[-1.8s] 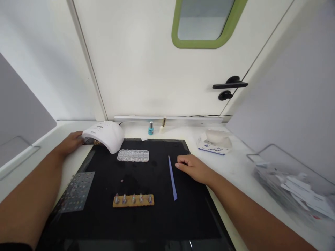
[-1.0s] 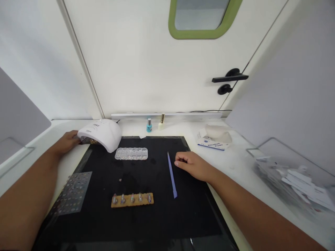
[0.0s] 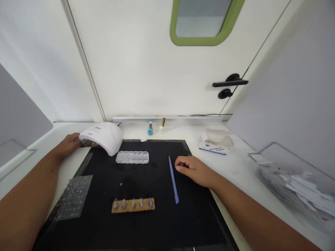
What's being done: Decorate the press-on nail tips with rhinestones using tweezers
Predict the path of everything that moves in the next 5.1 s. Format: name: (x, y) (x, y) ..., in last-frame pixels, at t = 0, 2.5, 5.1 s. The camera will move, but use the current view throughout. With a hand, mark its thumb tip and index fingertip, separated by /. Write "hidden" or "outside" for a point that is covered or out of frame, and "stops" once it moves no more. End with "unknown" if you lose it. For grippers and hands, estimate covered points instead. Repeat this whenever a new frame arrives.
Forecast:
right hand: (171, 166)/(177, 170) (177, 162)/(177, 158) (135, 145)/(137, 136)

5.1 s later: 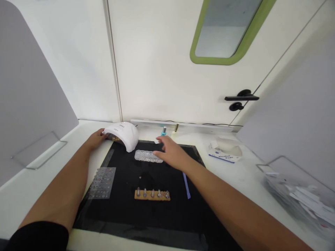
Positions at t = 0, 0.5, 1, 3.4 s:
right hand: (153, 147)/(154, 140) (126, 139)/(130, 133) (126, 138)/(129, 133) (135, 136)/(137, 131)

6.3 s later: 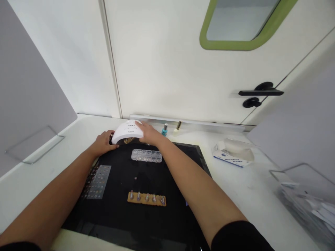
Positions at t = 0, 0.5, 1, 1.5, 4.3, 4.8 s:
left hand: (116, 140)/(116, 134) (116, 140)/(116, 134) (116, 140)/(115, 134) (116, 142)/(116, 135) (115, 146)/(114, 143) unknown
right hand: (137, 134)/(136, 128) (136, 133)/(136, 127) (149, 140)/(149, 135) (152, 140)/(152, 137) unknown

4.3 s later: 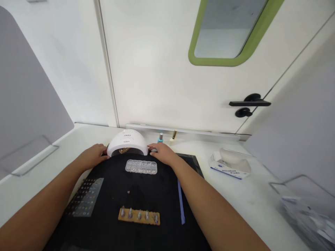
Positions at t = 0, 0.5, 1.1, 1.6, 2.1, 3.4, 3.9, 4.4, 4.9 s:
purple tweezers: (181, 202) (181, 202) (181, 202) (181, 202) (181, 202) (181, 187) (195, 165) (180, 169) (177, 177)
wooden holder with nail tips: (139, 216) (139, 216) (139, 216) (139, 216) (139, 216) (139, 216) (139, 216) (133, 216) (137, 203)

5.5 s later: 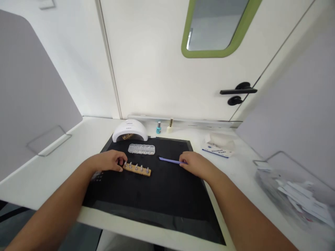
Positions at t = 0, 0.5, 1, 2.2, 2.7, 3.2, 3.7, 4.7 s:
wooden holder with nail tips: (137, 169) (136, 171) (136, 171) (136, 171) (136, 171) (136, 171) (134, 169) (121, 151)
wooden holder with nail tips: (127, 137) (127, 137) hidden (116, 143) (155, 199) stops
left hand: (124, 166)/(125, 162) (126, 150)/(126, 145) (127, 147)/(126, 142) (108, 150)/(106, 148) (141, 203)/(138, 197) (122, 181)/(121, 170) (121, 167)/(123, 161) (110, 155)/(109, 150)

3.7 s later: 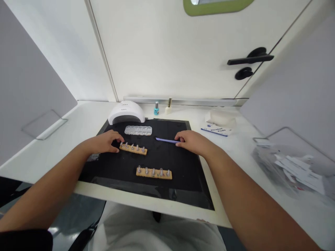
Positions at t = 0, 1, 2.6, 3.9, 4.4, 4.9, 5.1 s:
wooden holder with nail tips: (133, 149) (119, 133) (123, 121) (126, 120) hidden hidden hidden
left hand: (121, 147)/(122, 142) (109, 137)/(108, 132) (122, 127)/(119, 124) (133, 108)/(132, 104) (110, 118)/(109, 113) (94, 158)/(95, 142) (99, 158)/(97, 144)

